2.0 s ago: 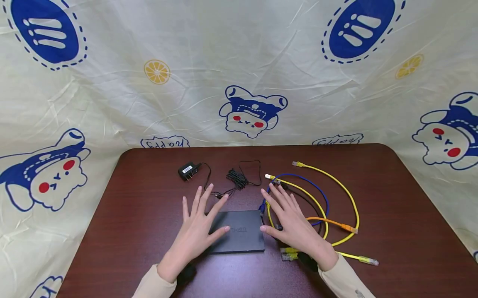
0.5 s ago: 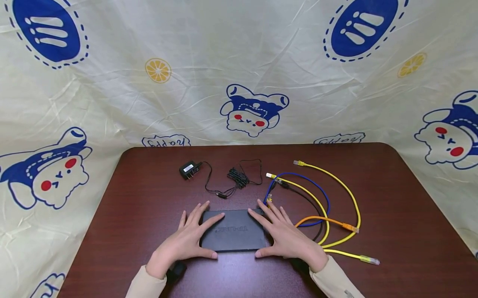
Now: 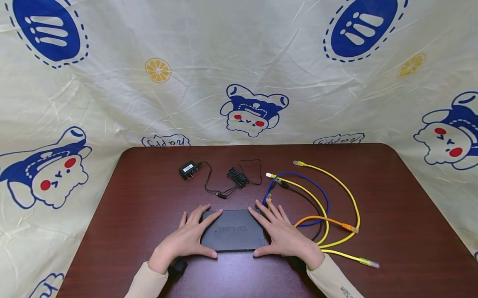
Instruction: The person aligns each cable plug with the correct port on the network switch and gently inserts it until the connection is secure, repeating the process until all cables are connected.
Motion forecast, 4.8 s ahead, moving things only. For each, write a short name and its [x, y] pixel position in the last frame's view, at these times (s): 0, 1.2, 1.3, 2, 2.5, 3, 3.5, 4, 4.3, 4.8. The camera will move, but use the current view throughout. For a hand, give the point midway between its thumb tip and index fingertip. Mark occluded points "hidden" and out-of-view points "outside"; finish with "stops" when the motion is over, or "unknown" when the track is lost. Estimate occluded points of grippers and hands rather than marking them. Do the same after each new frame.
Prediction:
dark gray network switch: [235, 230] [234, 221] [234, 219] [236, 211] [233, 208] [234, 211] [236, 221] [237, 224] [234, 221] [232, 214]
left hand: [228, 230] [227, 220] [227, 219] [226, 210] [219, 203] [217, 203] [221, 208] [222, 208] [219, 201] [228, 205]
right hand: [259, 229] [263, 222] [265, 221] [268, 215] [266, 215] [273, 208] [273, 215] [273, 220] [270, 220] [265, 218]

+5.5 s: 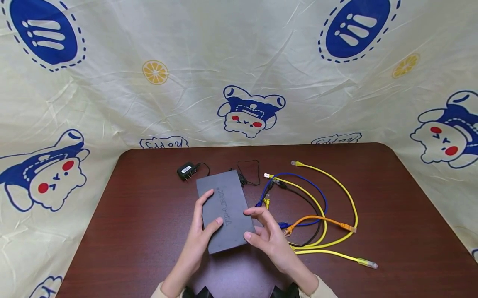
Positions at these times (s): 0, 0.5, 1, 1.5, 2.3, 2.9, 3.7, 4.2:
dark gray network switch: [225, 210] [223, 211] [216, 214] [207, 214] [198, 219] [196, 219] [197, 221] [199, 222]
left hand: [227, 203] [225, 203] [219, 205] [211, 206] [202, 211] [201, 212] [202, 212] [204, 214]
right hand: [253, 222] [248, 227] [252, 216] [254, 204] [244, 198] [235, 195] [234, 195] [239, 198]

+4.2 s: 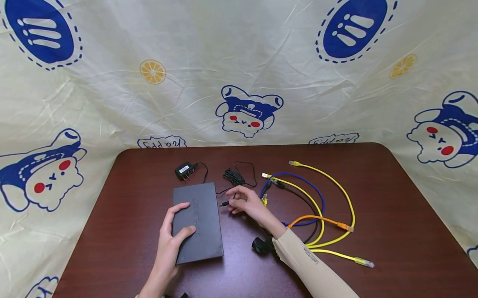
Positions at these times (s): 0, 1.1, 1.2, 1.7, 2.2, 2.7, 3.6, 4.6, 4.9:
dark gray network switch: [197, 222] [203, 224] [203, 224] [205, 226] stops
left hand: [202, 214] [207, 215] [207, 215] [210, 217] [212, 219] stops
right hand: [237, 197] [251, 198] [251, 198] [250, 195] [248, 194] [250, 192] [249, 194] stops

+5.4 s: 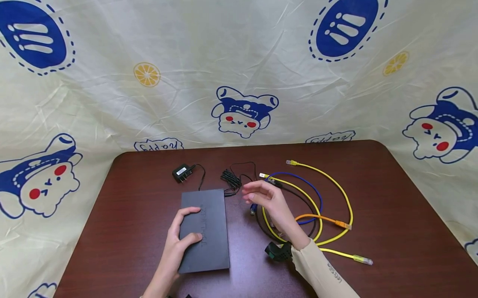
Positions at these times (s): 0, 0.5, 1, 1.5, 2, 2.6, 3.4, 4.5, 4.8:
orange ethernet cable: [315, 216] [315, 216] [315, 216] [315, 216] [315, 216] [325, 220] [332, 229] [320, 208] [311, 200]
right hand: [255, 191] [269, 190] [277, 195] [285, 199] [297, 207] [294, 207] [293, 208] [286, 208] [283, 206]

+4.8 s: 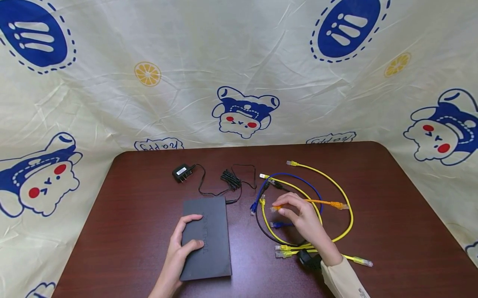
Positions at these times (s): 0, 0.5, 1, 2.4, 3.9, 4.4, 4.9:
dark gray network switch: [206, 237] [208, 236] [210, 236] [212, 234] [212, 226] stops
orange ethernet cable: [312, 201] [300, 193] [293, 194] [283, 192] [282, 192] [274, 192] [274, 192]
left hand: [211, 228] [214, 227] [216, 226] [218, 224] [219, 218] stops
right hand: [284, 206] [271, 207] [261, 205] [250, 204] [261, 199] [268, 204] [273, 204]

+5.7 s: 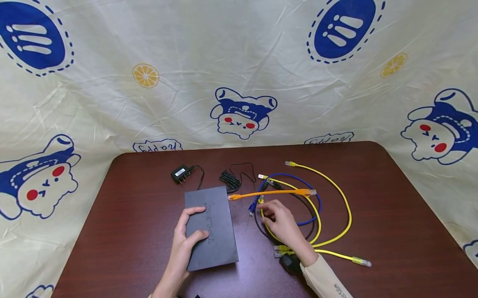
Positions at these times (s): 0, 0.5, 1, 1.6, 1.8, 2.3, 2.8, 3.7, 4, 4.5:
yellow ethernet cable: [320, 222] [319, 221] [319, 221] [321, 220] [322, 219] [323, 211] [321, 210] [316, 210] [315, 209] [312, 207]
right hand: [268, 212] [269, 214] [269, 215] [274, 209] [273, 209] [275, 208] [270, 211] [262, 211] [259, 210] [255, 211]

